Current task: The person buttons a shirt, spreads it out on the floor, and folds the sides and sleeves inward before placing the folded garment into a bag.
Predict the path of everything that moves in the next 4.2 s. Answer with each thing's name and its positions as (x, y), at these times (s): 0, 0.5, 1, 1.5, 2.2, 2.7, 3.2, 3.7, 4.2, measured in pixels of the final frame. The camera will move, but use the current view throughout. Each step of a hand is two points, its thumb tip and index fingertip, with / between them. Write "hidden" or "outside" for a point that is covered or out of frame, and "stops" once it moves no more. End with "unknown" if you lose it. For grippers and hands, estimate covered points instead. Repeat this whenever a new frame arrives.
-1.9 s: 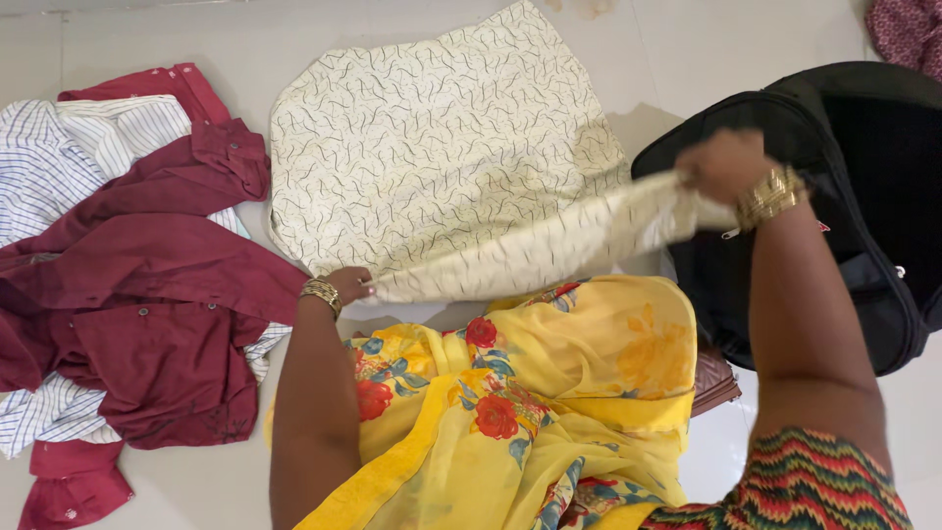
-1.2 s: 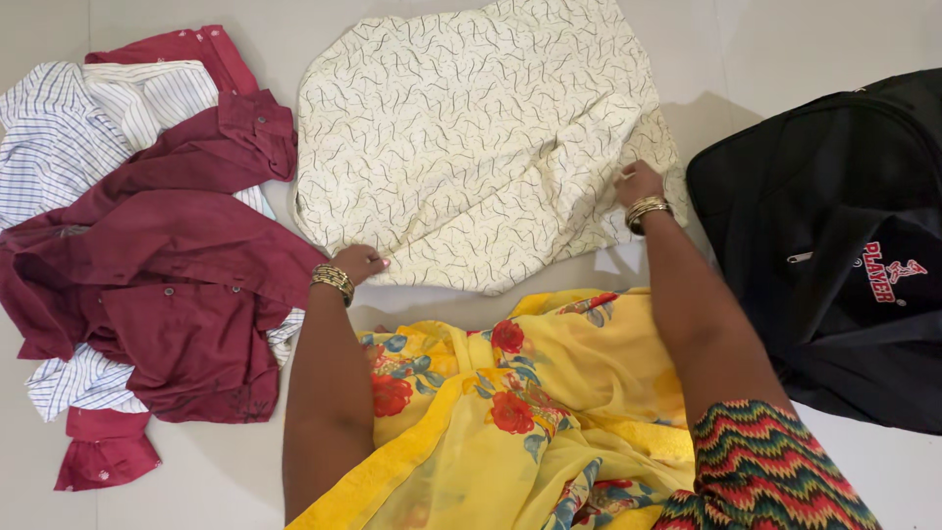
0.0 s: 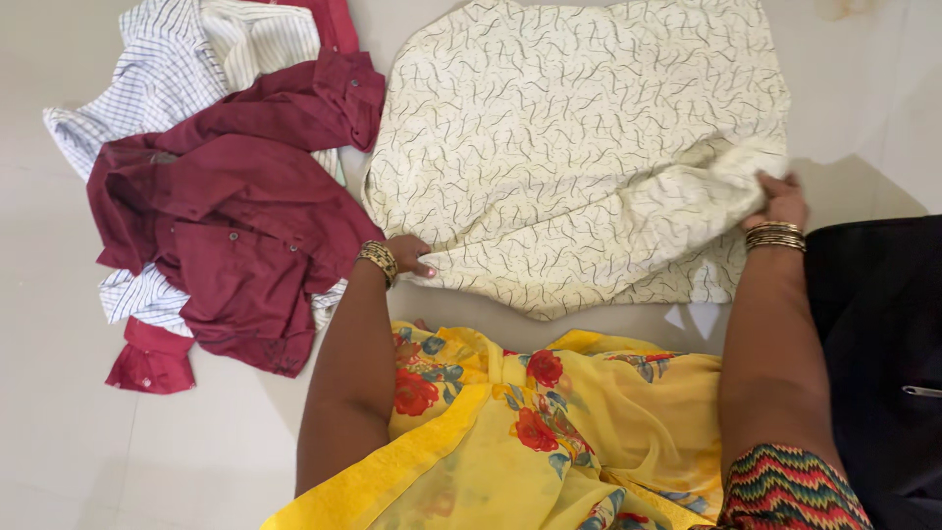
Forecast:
left hand: (432, 275)/(428, 259) (436, 239)/(417, 232) (512, 289)/(524, 257) (492, 317)/(527, 281) (504, 289)/(497, 221) (496, 236)/(469, 179) (496, 231)/(469, 170) (483, 217)/(456, 154) (469, 237)/(470, 186)
right hand: (760, 171)/(784, 159) (799, 171)/(846, 157) (646, 184)/(636, 182) (660, 190)/(681, 154) (655, 210)/(691, 166) (563, 221)/(572, 179) (723, 114)/(757, 88) (645, 237)/(657, 193) (716, 257)/(748, 206)

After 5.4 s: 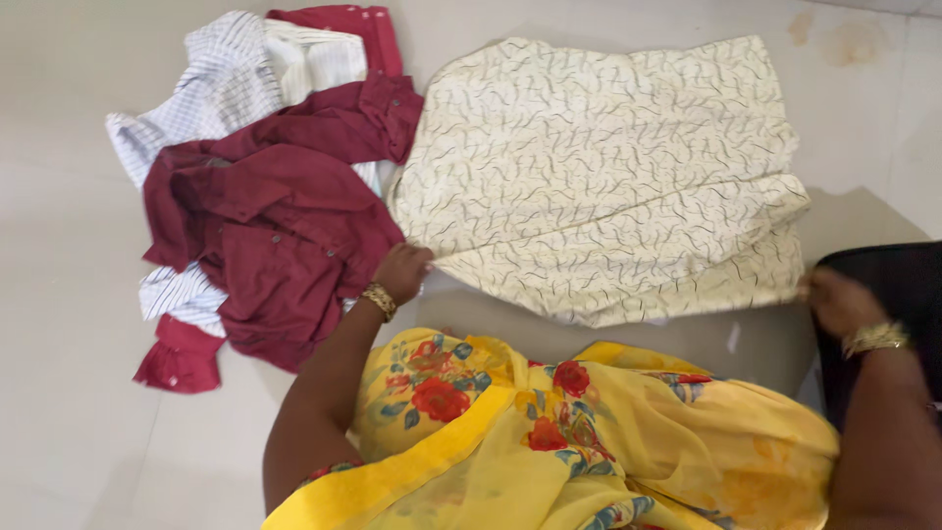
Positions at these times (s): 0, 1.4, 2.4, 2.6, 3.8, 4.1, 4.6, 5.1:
cream patterned shirt: (596, 180) (606, 145) (604, 227) (615, 219) (610, 211) (620, 226) (614, 232) (618, 223)
left hand: (429, 267)/(431, 257) (555, 229)/(556, 188) (545, 259)/(538, 218) (552, 254)/(543, 209) (549, 248)/(537, 204) (538, 211)/(529, 185) (494, 145)/(483, 115) (534, 174)/(513, 136)
right hand: (796, 285)/(797, 272) (640, 221)/(648, 189) (692, 202)/(697, 184) (641, 111)/(631, 107) (637, 160)/(664, 121) (675, 185)/(704, 153) (673, 195)/(710, 163) (781, 170)/(816, 147)

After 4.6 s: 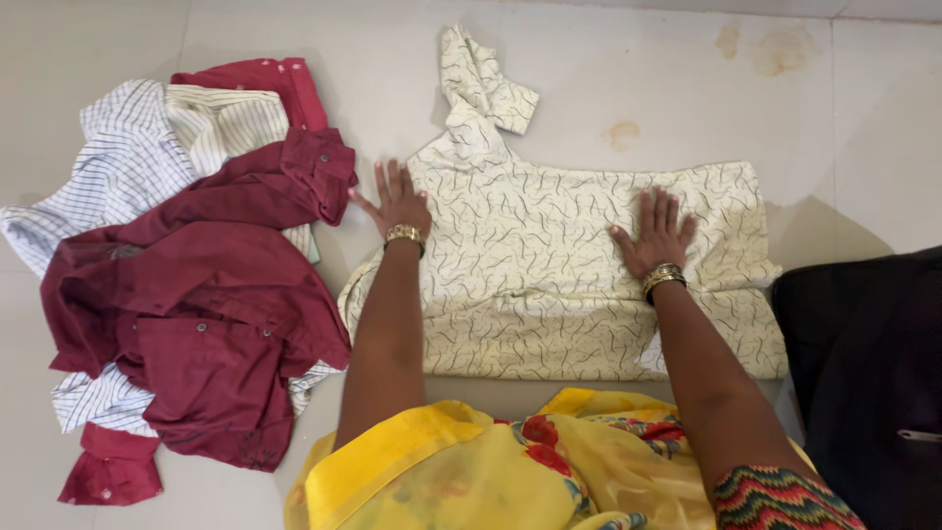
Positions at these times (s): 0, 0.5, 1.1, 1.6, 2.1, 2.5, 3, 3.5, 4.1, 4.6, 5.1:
cream patterned shirt: (559, 268) (563, 258) (567, 268) (574, 269) (578, 284) (571, 282) (574, 280) (572, 283) (572, 268) (575, 263) (588, 255)
left hand: (426, 192)/(411, 164) (470, 219)/(445, 182) (473, 224)/(445, 188) (479, 226)/(451, 188) (471, 228)/(437, 196) (468, 219)/(429, 191) (454, 228)/(426, 203) (439, 237)/(414, 204) (448, 228)/(412, 197) (454, 226)/(416, 194) (460, 218)/(426, 190)
right hand: (611, 225)/(643, 189) (710, 189)/(739, 163) (531, 117)/(557, 81) outside (889, 111)/(867, 117) (661, 289)/(660, 225) (692, 332)/(686, 312) (701, 245)/(707, 240) (700, 159)/(712, 138) (680, 173)/(700, 143) (643, 314)/(645, 287)

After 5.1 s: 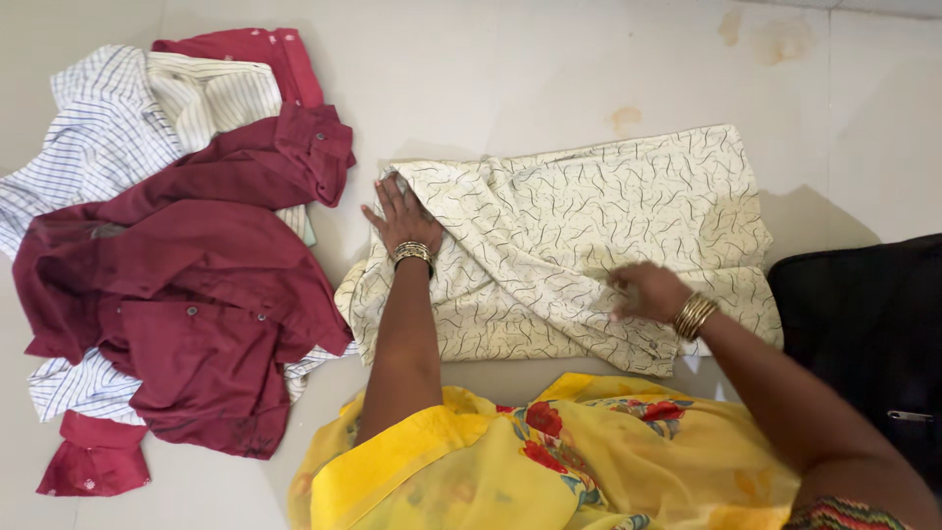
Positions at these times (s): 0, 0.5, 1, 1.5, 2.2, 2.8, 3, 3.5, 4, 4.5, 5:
cream patterned shirt: (562, 253) (561, 243) (548, 252) (554, 266) (550, 247) (541, 243) (545, 240) (559, 242) (545, 234) stops
left hand: (436, 213)/(402, 184) (443, 203)/(412, 180) (452, 204)/(414, 175) (533, 203)/(524, 208) (448, 207)/(445, 208) (389, 180)/(391, 183) (375, 195)/(371, 199) (480, 211)/(462, 177) (479, 230)/(464, 197) (432, 321)/(433, 264) (472, 299)/(467, 254)
right hand: (614, 311)/(616, 285) (692, 205)/(696, 190) (797, 69)/(784, 50) (845, 61)/(828, 42) (682, 230)/(710, 202) (725, 217)/(738, 202) (730, 222)/(746, 205) (605, 224)/(609, 197) (706, 200)/(704, 194) (705, 258)/(720, 253) (665, 258)/(667, 248)

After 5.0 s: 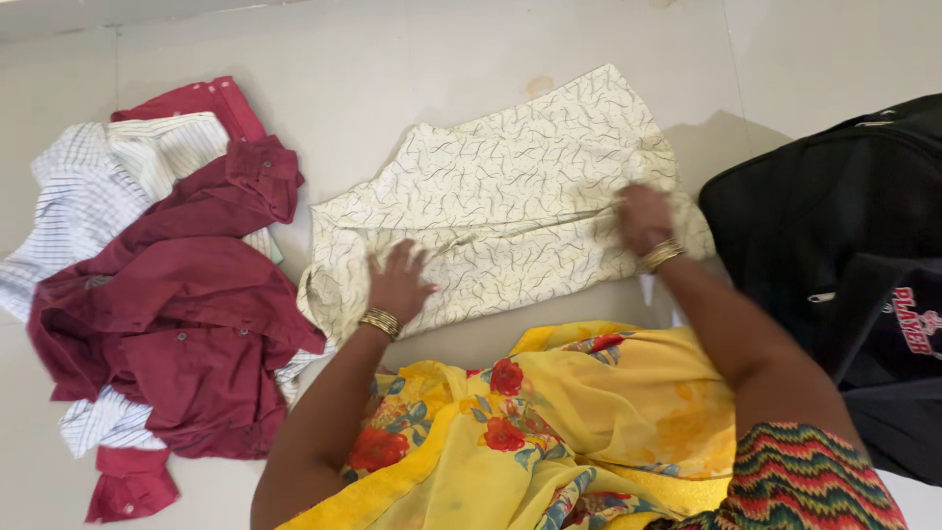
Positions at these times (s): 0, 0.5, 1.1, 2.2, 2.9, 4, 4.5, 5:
cream patterned shirt: (500, 218) (498, 220) (497, 234) (489, 250) (493, 249) (512, 254) stops
left hand: (439, 291)/(425, 250) (487, 303)/(484, 262) (376, 208)/(369, 199) (392, 258)/(391, 248) (465, 259)/(439, 228) (372, 267)/(331, 243) (369, 252)/(329, 227) (428, 272)/(415, 262)
right hand: (618, 212)/(618, 202) (594, 240)/(596, 207) (624, 143)/(611, 118) (666, 208)/(647, 191) (583, 180)/(596, 144) (599, 191)/(616, 158) (601, 189)/(621, 157) (521, 239)/(522, 234)

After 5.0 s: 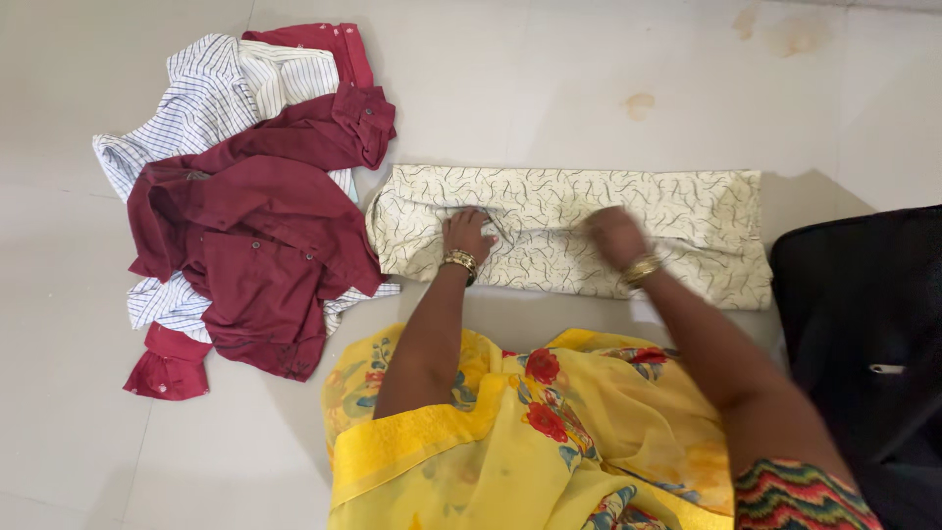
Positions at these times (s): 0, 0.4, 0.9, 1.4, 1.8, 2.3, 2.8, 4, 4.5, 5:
cream patterned shirt: (571, 236) (567, 231) (558, 228) (562, 232) (546, 218) (544, 210) (550, 210) (559, 209) (558, 214) (523, 202)
left hand: (494, 233)/(484, 221) (501, 236)/(503, 227) (514, 240)/(513, 231) (510, 219)/(505, 210) (519, 232)/(515, 202) (521, 227)/(510, 190) (523, 228)/(520, 200) (530, 225)/(529, 197) stops
right hand: (591, 226)/(593, 222) (524, 216)/(535, 212) (531, 214)/(527, 212) (530, 219)/(538, 219) (548, 221)/(556, 190) (726, 228)/(734, 209) (737, 223)/(731, 222) (713, 210)/(777, 200) (721, 217)/(760, 213) (632, 185)/(654, 148)

